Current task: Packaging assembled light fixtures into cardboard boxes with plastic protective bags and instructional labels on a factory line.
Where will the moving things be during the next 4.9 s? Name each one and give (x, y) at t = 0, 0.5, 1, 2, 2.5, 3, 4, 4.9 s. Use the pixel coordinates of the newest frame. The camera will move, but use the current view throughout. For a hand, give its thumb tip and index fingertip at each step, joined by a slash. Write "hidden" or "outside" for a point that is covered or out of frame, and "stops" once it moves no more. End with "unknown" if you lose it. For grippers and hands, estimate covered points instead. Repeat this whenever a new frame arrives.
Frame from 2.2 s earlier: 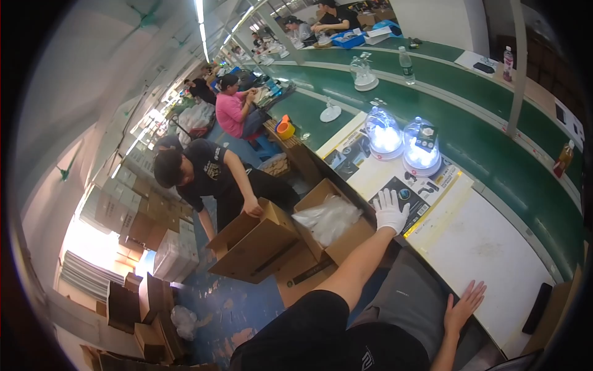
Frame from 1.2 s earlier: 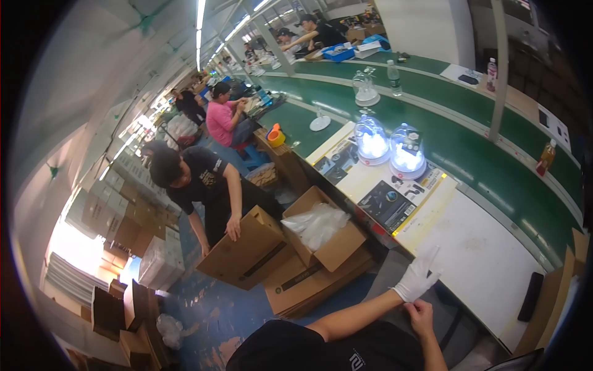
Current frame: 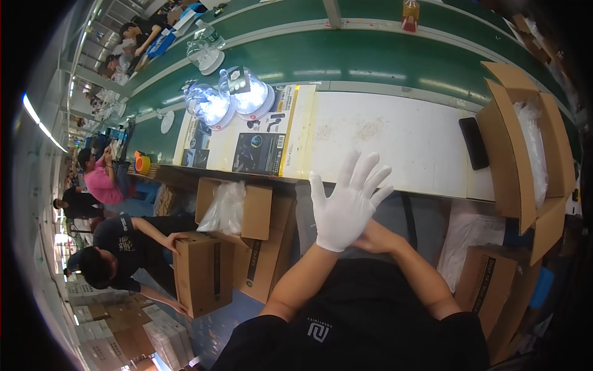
left hand: (307, 174)/(358, 150) (343, 194)/(362, 146) (379, 197)/(349, 152) (304, 189)/(382, 156) (295, 181)/(356, 149) (305, 189)/(373, 175) unknown
right hand: (343, 244)/(335, 230) (345, 254)/(352, 248) (351, 225)/(359, 233) (343, 243)/(334, 226) (359, 227)/(358, 219) (371, 220)/(364, 209) (366, 231)/(358, 210) (352, 246)/(344, 228)

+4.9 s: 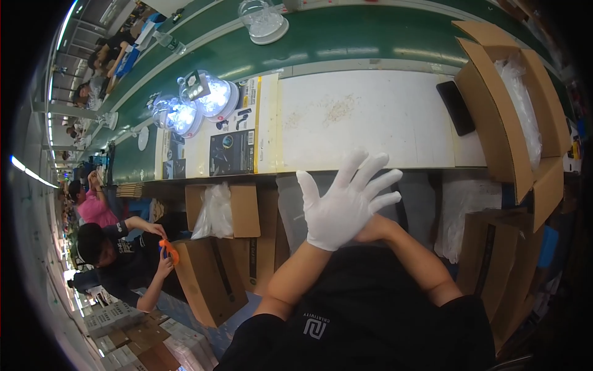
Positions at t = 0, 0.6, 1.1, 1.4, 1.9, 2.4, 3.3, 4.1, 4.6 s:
clear dome lamp with white base and tag: (264, 21) (264, 21) (298, 13) (311, 9) (345, 60) (339, 145) (346, 182) (344, 218) (346, 219)
left hand: (294, 173)/(363, 148) (292, 52)/(299, 48) outside outside (290, 27)/(286, 34) (293, 130)/(290, 138) (345, 156)/(347, 142) (384, 237)/(380, 234) (366, 204)/(369, 208)
right hand: (339, 236)/(328, 218) (353, 115)/(360, 99) (353, 117)/(362, 103) (351, 118)/(359, 104) (351, 125)/(363, 102) (345, 190)/(354, 167) (386, 165)/(368, 169) (368, 170)/(355, 190) (363, 170)/(352, 191)

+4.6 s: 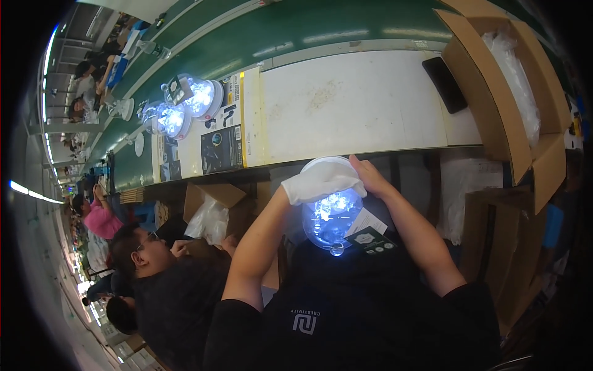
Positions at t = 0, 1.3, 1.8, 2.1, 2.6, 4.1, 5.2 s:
clear dome lamp with white base and tag: (332, 206) (342, 144) (345, 139) (342, 138) (350, 137) (296, 158) (297, 199)
left hand: (351, 189)/(356, 194) (335, 176)/(311, 153) (365, 162)/(376, 142) (362, 184)/(372, 160) (349, 130)/(327, 109) (241, 150)/(249, 135) (253, 183)/(266, 164)
right hand: (351, 155)/(343, 177) (380, 143)/(360, 156) (382, 142)/(360, 154) (380, 140)/(358, 157) (381, 142)/(362, 160) (307, 220)/(320, 169) (330, 209)/(332, 158)

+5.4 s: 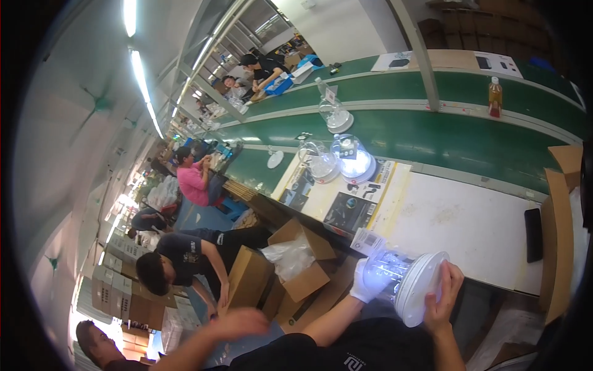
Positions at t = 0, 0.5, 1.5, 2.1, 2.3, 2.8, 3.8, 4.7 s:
clear dome lamp with white base and tag: (408, 282) (412, 281) (424, 285) (429, 287) (430, 275) (389, 207) (377, 197) (377, 197)
clear dome lamp with white base and tag: (336, 115) (336, 115) (336, 115) (336, 115) (336, 115) (336, 115) (410, 117) (465, 211)
left hand: (372, 258)/(394, 249) (376, 256)/(392, 249) (387, 261)/(398, 255) (422, 274)/(417, 269) (415, 253)/(411, 253) (386, 178)/(379, 182) (401, 99)/(403, 90) (456, 161)/(452, 157)
right hand: (428, 292)/(443, 263) (447, 278)/(450, 257) (444, 276)/(437, 265) (450, 270)/(435, 259) (443, 255)/(429, 246) (459, 216)/(466, 205) (455, 220)/(465, 210) (433, 265)/(441, 250)

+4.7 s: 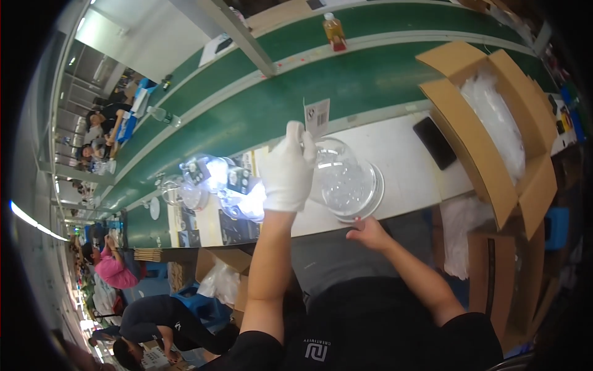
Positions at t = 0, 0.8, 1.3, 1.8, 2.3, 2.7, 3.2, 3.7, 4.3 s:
clear dome lamp with white base and tag: (246, 199) (246, 199) (246, 199) (246, 199) (246, 199) (246, 199) (260, 203) (262, 199) (271, 220)
clear dome lamp with white base and tag: (343, 180) (348, 227) (351, 229) (346, 222) (349, 205) (327, 179) stops
left hand: (306, 135)/(300, 132) (336, 216)/(327, 219) (332, 224)/(330, 224) (301, 229)/(306, 228) (343, 176)/(334, 173) (323, 156)/(313, 147) (239, 175)/(232, 170) (240, 184)/(234, 182) (227, 244)/(221, 236)
right hand: (346, 230)/(345, 209) (359, 255)/(356, 232) (359, 252)/(356, 230) (358, 248)/(357, 233) (366, 226)/(361, 216) (364, 223)/(358, 223) (363, 226)/(356, 228) (364, 226)/(357, 228) (356, 235)/(346, 218)

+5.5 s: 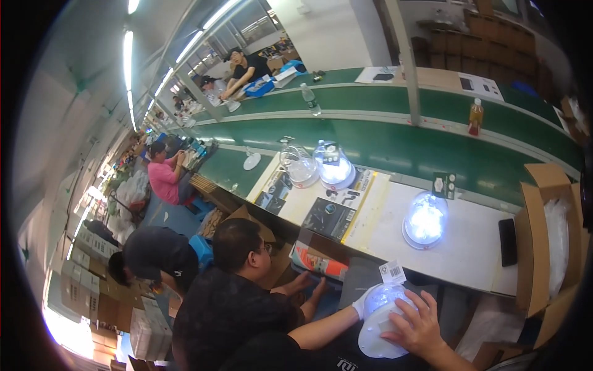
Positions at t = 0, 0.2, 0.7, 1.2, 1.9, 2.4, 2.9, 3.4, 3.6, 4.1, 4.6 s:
clear dome lamp with white base and tag: (386, 320) (389, 318) (380, 319) (382, 322) (392, 314) (396, 312) (388, 311) (389, 317) (390, 318) (388, 317) (391, 321)
left hand: (385, 288)/(400, 286) (384, 288)/(399, 287) (379, 287)/(394, 287) (381, 288)/(395, 289) (387, 282)/(403, 282) (392, 281)/(405, 282) (389, 276)/(400, 280) (390, 282)/(401, 286) stops
right hand: (382, 334)/(393, 316) (381, 335)/(398, 317) (378, 334)/(392, 319) (378, 340)/(396, 326) (395, 327)/(408, 312) (395, 326)/(400, 314) (403, 317)/(397, 304) (408, 323)/(405, 312) (409, 320)/(407, 310) (407, 322)/(403, 312) (403, 317)/(403, 300)

